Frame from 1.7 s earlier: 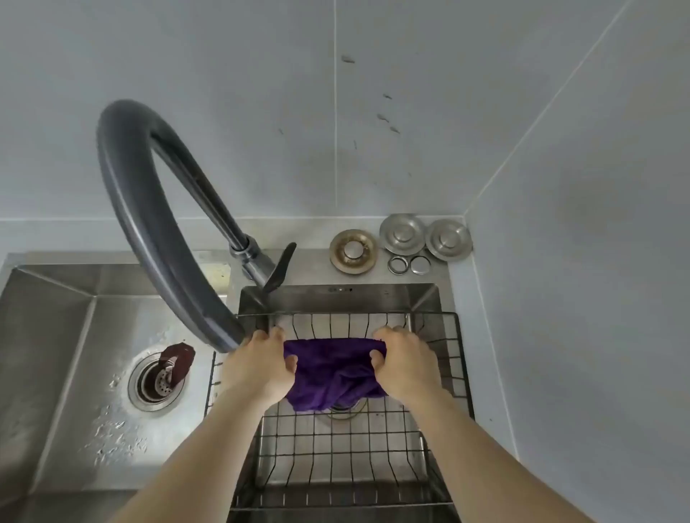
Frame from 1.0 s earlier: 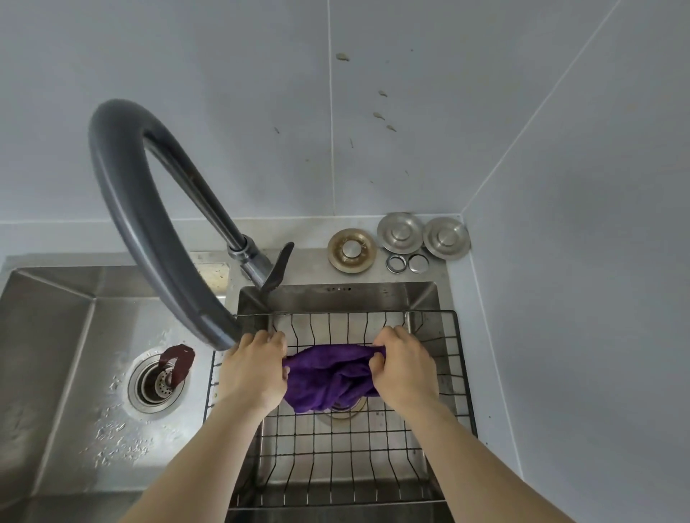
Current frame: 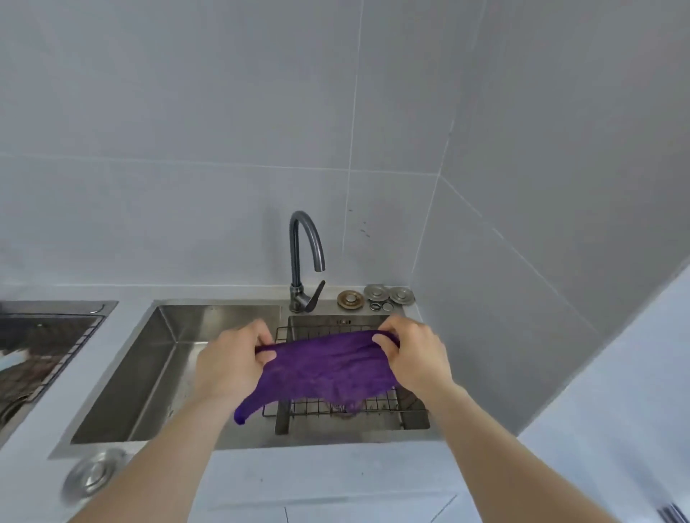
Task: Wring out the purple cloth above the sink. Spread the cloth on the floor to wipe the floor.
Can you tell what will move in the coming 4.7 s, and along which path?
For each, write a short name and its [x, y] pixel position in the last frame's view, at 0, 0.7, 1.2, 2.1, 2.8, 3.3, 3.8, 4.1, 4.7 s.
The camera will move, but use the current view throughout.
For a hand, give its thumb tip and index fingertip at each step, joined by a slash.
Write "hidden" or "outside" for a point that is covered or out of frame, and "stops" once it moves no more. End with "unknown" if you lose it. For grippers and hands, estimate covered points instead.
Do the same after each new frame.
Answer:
purple cloth: [327, 370] outside outside outside outside outside outside outside outside
left hand: [272, 348]/[270, 343] outside outside outside outside outside outside stops
right hand: [376, 333]/[380, 333] outside outside outside outside outside outside outside outside

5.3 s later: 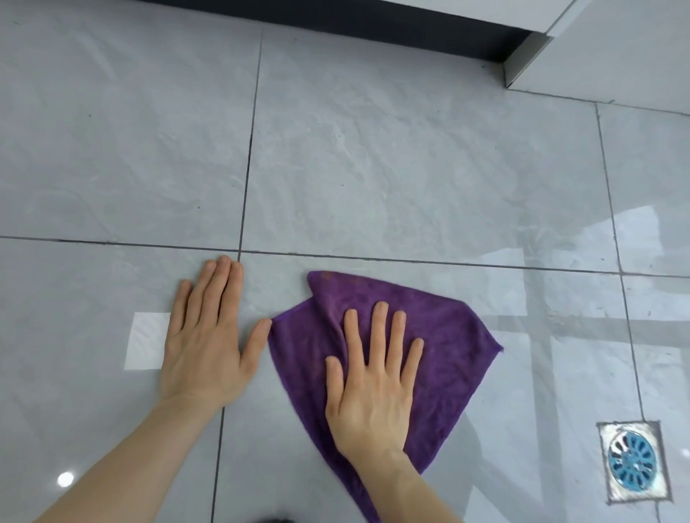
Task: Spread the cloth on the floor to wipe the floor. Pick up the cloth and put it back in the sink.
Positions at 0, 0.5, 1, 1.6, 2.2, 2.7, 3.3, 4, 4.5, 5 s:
purple cloth: [377, 367] [373, 376] [372, 361] [394, 300] [345, 333] [439, 349] [395, 375] [354, 448] hidden hidden
left hand: [262, 320]/[230, 267] [259, 322]/[229, 270] [258, 320]/[227, 268] [272, 321]/[242, 267] [262, 319]/[229, 268] [263, 322]/[230, 268] [373, 396]/[387, 339] [300, 476]/[327, 447] unknown
right hand: [336, 356]/[356, 314] [345, 400]/[352, 358] [379, 317]/[377, 315] [346, 278]/[404, 254] [297, 358]/[306, 309] [397, 341]/[423, 308] [372, 400]/[415, 343] [385, 485]/[371, 444] unknown

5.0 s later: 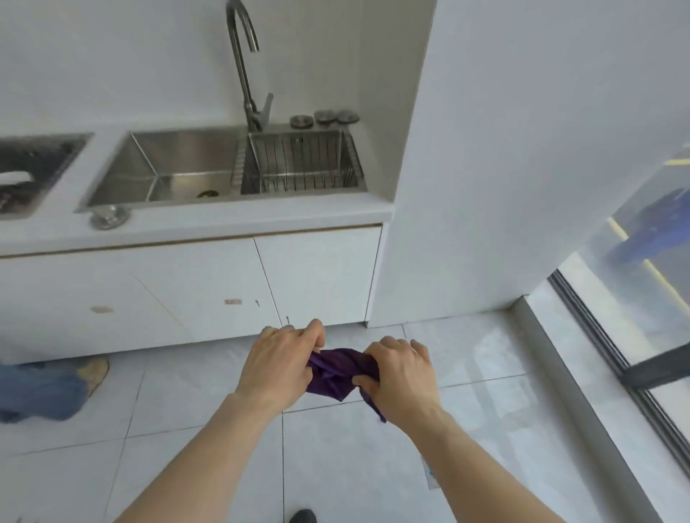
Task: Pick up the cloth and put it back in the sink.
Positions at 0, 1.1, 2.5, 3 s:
purple cloth: [341, 373] [288, 30] [285, 112] [292, 156]
left hand: [302, 358]/[317, 342] outside [264, 115]/[269, 102] [278, 169]/[280, 153]
right hand: [355, 373]/[366, 363] [309, 8]/outside [299, 100]/[299, 106] [303, 161]/[304, 148]

